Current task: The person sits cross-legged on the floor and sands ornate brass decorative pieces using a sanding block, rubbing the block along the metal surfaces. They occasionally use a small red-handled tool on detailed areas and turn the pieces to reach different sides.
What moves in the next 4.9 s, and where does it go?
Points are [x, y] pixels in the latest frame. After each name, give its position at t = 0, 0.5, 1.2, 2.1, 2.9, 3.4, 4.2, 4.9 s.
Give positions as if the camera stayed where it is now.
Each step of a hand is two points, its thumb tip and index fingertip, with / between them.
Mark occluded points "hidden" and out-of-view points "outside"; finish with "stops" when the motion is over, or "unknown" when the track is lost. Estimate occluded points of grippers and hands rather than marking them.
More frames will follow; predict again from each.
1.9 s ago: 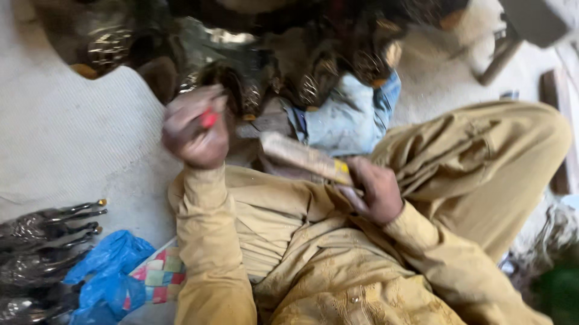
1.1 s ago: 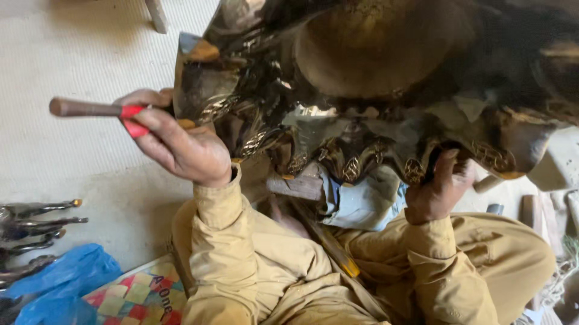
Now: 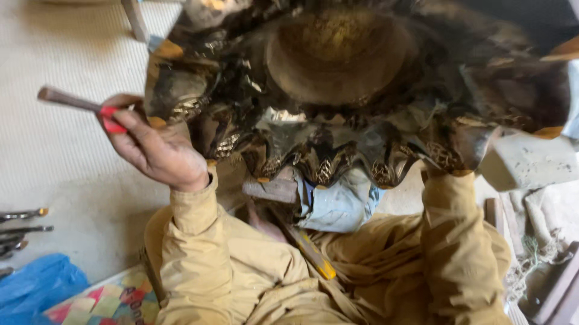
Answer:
large dark brass vase with scalloped rim: [344, 72] [345, 70] [369, 73] [338, 86] [335, 114] stops
small chisel with red grip: [104, 111] [103, 126] [154, 131] [188, 129] [199, 168] [277, 142] [287, 137] [308, 136]
wooden block stick with yellow mark: [306, 248] [306, 248] [306, 248] [306, 248] [306, 248] [296, 234] [295, 236] [370, 248]
left hand: [119, 121]/[121, 101] [121, 137]/[121, 109] [173, 134]/[184, 122] [199, 133]/[212, 128] [208, 158]/[207, 147] [295, 147]/[284, 137] [302, 141]/[291, 130] [322, 141]/[311, 123]
right hand: [493, 102]/[488, 84] [428, 165]/[430, 156] [442, 147]/[452, 140] [451, 123]/[503, 99] [452, 142]/[520, 136] [308, 244]/[305, 222] [312, 252]/[308, 232] [419, 283]/[408, 242]

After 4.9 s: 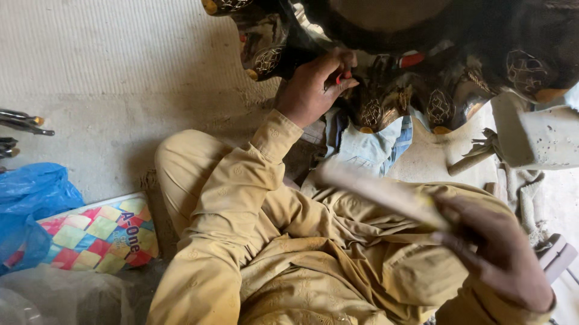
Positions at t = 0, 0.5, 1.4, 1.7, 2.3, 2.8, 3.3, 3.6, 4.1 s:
small chisel with red grip: [343, 77] [344, 81] [343, 87] hidden hidden hidden hidden hidden [318, 81]
wooden block stick with yellow mark: [389, 196] [396, 90] [390, 88] [387, 88] [393, 90] [383, 103] [373, 102] [363, 105] [438, 136]
left hand: [356, 86]/[350, 62] [362, 88]/[360, 69] [362, 94]/[366, 74] [362, 99]/[363, 84] [358, 106]/[362, 90] [352, 107]/[357, 94] [355, 104]/[360, 94] [352, 102]/[357, 93] [336, 82]/[323, 77]
right hand: [432, 235]/[427, 196] [419, 141]/[443, 119] [403, 147]/[435, 123] [406, 144]/[440, 119] [403, 145]/[434, 119] [386, 148]/[422, 118] [384, 152]/[420, 124] [376, 150]/[406, 127] [428, 180]/[463, 169]

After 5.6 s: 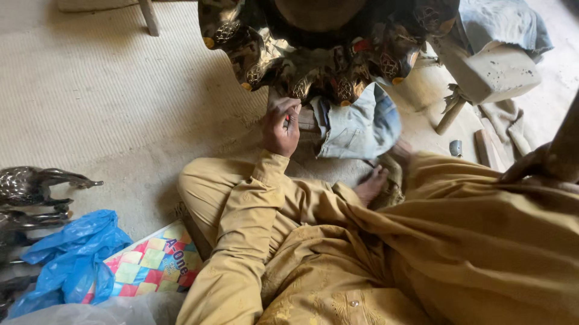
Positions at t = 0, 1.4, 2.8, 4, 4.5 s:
small chisel with red grip: [288, 119] [310, 81] [320, 86] stops
wooden block stick with yellow mark: [566, 140] [429, 90] [332, 57] [335, 60] [334, 63]
left hand: [299, 105]/[297, 102] [324, 78]/[313, 76] [334, 80]/[324, 77] stops
right hand: [514, 159]/[512, 160] [410, 136]/[421, 118] [379, 89]/[382, 62] [379, 96]/[382, 69] [377, 98]/[384, 73]

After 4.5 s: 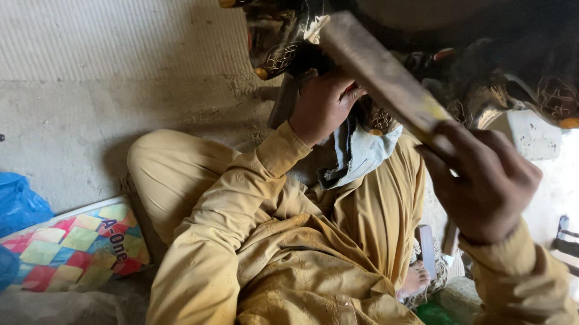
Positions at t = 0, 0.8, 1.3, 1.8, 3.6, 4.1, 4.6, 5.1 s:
wooden block stick with yellow mark: [387, 81] [389, 90] [386, 92] [380, 98] [388, 128] [384, 127] [370, 126] [384, 131]
left hand: [366, 91]/[362, 81] [358, 95]/[353, 92] [361, 95]/[357, 93] [351, 96]/[345, 95] [335, 101]/[336, 98] [331, 101]/[334, 100] [330, 102]/[334, 103] [327, 106]/[331, 102]
right hand: [422, 150]/[447, 127] [415, 156]/[444, 134] [429, 158]/[451, 139] [417, 167]/[442, 146] [410, 179]/[433, 155] [407, 180]/[430, 153] [403, 182]/[427, 162] [406, 182]/[434, 165]

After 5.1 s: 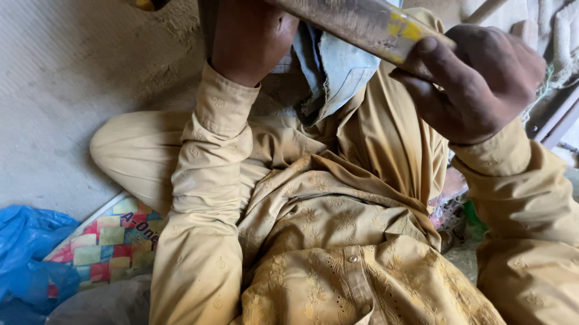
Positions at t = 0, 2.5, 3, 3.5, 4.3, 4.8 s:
wooden block stick with yellow mark: [357, 20] [395, 8] outside outside [386, 3] outside
right hand: [408, 84]/[441, 49] [392, 54]/[433, 17] [390, 49]/[421, 19] [389, 50]/[426, 17] [386, 57]/[426, 22] [379, 52]/[418, 16]

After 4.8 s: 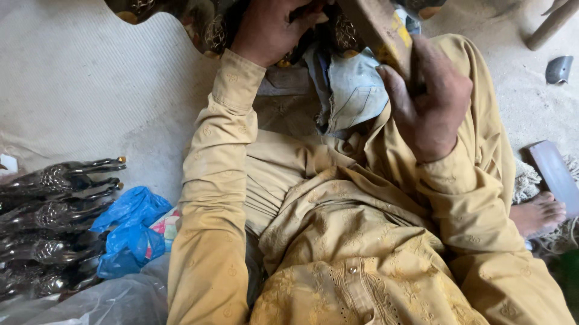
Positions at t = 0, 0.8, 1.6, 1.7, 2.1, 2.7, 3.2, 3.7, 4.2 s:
wooden block stick with yellow mark: [378, 29] [382, 35] [384, 26] [361, 23] [388, 30] [351, 13] [353, 14] [355, 19] [353, 20]

